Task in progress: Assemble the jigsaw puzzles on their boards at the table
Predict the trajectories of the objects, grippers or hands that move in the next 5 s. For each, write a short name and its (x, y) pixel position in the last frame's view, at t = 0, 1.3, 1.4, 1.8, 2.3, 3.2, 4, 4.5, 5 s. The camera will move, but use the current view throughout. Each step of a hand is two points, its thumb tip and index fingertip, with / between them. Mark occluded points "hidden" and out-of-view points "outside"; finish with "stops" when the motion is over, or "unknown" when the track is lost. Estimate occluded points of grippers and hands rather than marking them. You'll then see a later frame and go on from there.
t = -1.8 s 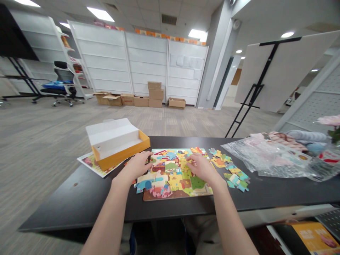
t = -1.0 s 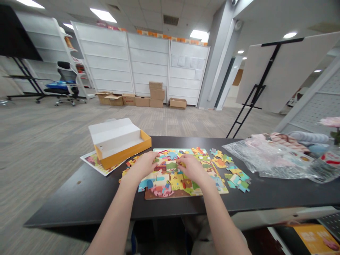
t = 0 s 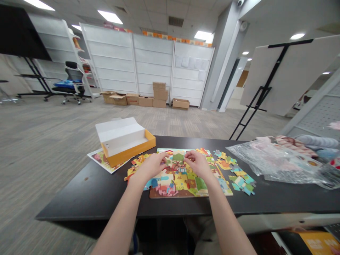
green tree puzzle piece: (177, 157) (165, 157) (161, 162) (165, 163) (167, 162) hidden (168, 153) stops
left hand: (165, 165)/(169, 158) (164, 162)/(168, 150) (159, 165)/(163, 159) (161, 166)/(166, 166) (164, 165)/(163, 165) unknown
right hand: (186, 160)/(186, 159) (180, 158)/(178, 159) (179, 161)/(176, 162) (177, 167)/(173, 168) (177, 168)/(173, 169) (181, 163)/(182, 162) (184, 163)/(185, 164) stops

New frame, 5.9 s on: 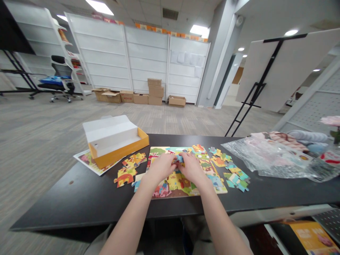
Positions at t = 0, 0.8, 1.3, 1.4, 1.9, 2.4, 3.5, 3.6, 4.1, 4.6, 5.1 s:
blue puzzle piece: (180, 159) (177, 161) (179, 160) (179, 159) (162, 150) (132, 159) hidden hidden hidden hidden (132, 162)
orange and yellow puzzle piece: (198, 148) (198, 148) (198, 148) (198, 148) (197, 149) (197, 149) (198, 148) (199, 147) (204, 147) (185, 151) (178, 158)
left hand: (173, 165)/(175, 164) (174, 164)/(175, 159) (174, 165)/(178, 152) (174, 165)/(177, 150) (160, 148)/(159, 150) (128, 155)/(131, 152) (143, 153)/(143, 150) (143, 152)/(143, 150) (140, 153)/(140, 151) (142, 158)/(143, 155) (161, 178)/(163, 172)
right hand: (179, 163)/(179, 158) (180, 163)/(179, 160) (181, 165)/(180, 157) (181, 164)/(180, 155) (190, 151)/(189, 148) (200, 148)/(198, 146) (202, 149)/(204, 151) (203, 149)/(205, 150) (205, 150)/(208, 145) (188, 155)/(189, 150) (185, 161)/(180, 159)

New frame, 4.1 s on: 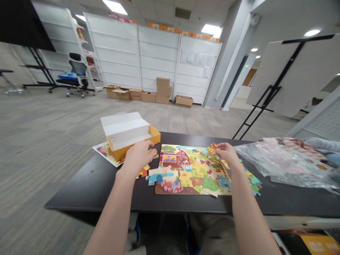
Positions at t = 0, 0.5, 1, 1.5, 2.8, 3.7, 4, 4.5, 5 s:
orange and yellow puzzle piece: (214, 148) (196, 150) (188, 157) (189, 160) (189, 164) stops
left hand: (153, 149)/(152, 148) (155, 154)/(155, 152) (173, 174)/(175, 169) (167, 189)/(170, 174) (170, 159)/(170, 156) (171, 160)/(169, 156) (170, 159)/(169, 155) (168, 156)/(166, 155) (166, 157)/(165, 152)
right hand: (215, 151)/(218, 147) (199, 154)/(200, 150) (195, 160)/(190, 158) (191, 162)/(188, 159) (187, 149)/(187, 143) (183, 151)/(181, 150) (184, 151)/(180, 150) (182, 152)/(180, 150) (219, 150)/(219, 147)

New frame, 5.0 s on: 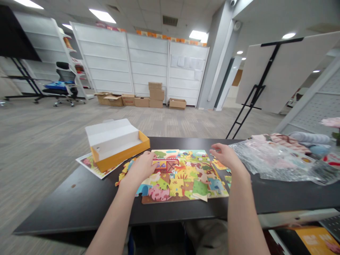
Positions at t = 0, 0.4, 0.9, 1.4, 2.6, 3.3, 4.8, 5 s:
orange and yellow puzzle piece: (181, 169) (181, 169) (181, 169) (181, 169) (221, 162) (219, 164) stops
yellow puzzle section: (177, 187) (177, 187) (177, 187) (175, 184) (131, 157) (113, 181) (116, 186) (116, 186)
left hand: (156, 162)/(155, 157) (164, 167)/(166, 160) (175, 195)/(174, 179) (172, 195)/(172, 180) (130, 149)/(129, 149) (114, 173)/(115, 174) (125, 158)/(128, 155) (130, 163)/(133, 159)
right hand: (209, 151)/(209, 148) (207, 163)/(206, 159) (199, 170)/(196, 168) (183, 177)/(183, 169) (224, 157)/(219, 157) (221, 159)/(217, 160) (213, 160)/(215, 161) (212, 162)/(215, 161)

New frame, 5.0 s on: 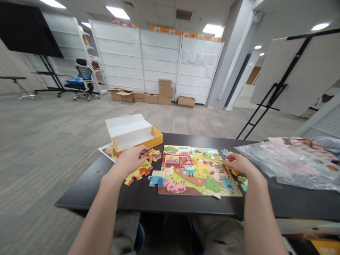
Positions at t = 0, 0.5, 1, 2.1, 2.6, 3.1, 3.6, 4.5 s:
blue and cream puzzle section: (157, 180) (157, 180) (157, 180) (157, 180) (157, 180) (157, 180) (166, 177) (167, 180)
red multicolored puzzle piece: hidden hidden hidden hidden (147, 167) (145, 167) (158, 154) (178, 154)
left hand: (146, 156)/(148, 153) (150, 163)/(150, 154) (141, 172)/(143, 159) (140, 172)/(146, 167) (140, 171)/(153, 165) (143, 177)/(148, 169) (160, 157)/(157, 153) (175, 158)/(179, 157)
right hand: (224, 162)/(227, 161) (224, 163)/(226, 160) (223, 163)/(226, 161) (222, 164)/(225, 161) (222, 163)/(224, 161) (222, 162)/(224, 161) (223, 159)/(225, 159) (203, 154)/(201, 152)

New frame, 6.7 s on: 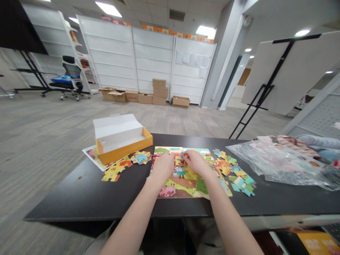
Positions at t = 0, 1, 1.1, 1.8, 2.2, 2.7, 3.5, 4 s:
left hand: (172, 159)/(173, 160) (173, 161)/(177, 156) (173, 161)/(177, 157) (174, 162)/(178, 156) (182, 165)/(179, 157) (185, 164)/(178, 157) (182, 165)/(179, 155) (194, 179)/(194, 173)
right hand: (185, 158)/(183, 157) (184, 157)/(180, 156) (184, 158)/(180, 156) (184, 158)/(180, 157) (183, 160)/(180, 161) (205, 151)/(204, 151) (196, 157)/(191, 152) (200, 155)/(199, 152)

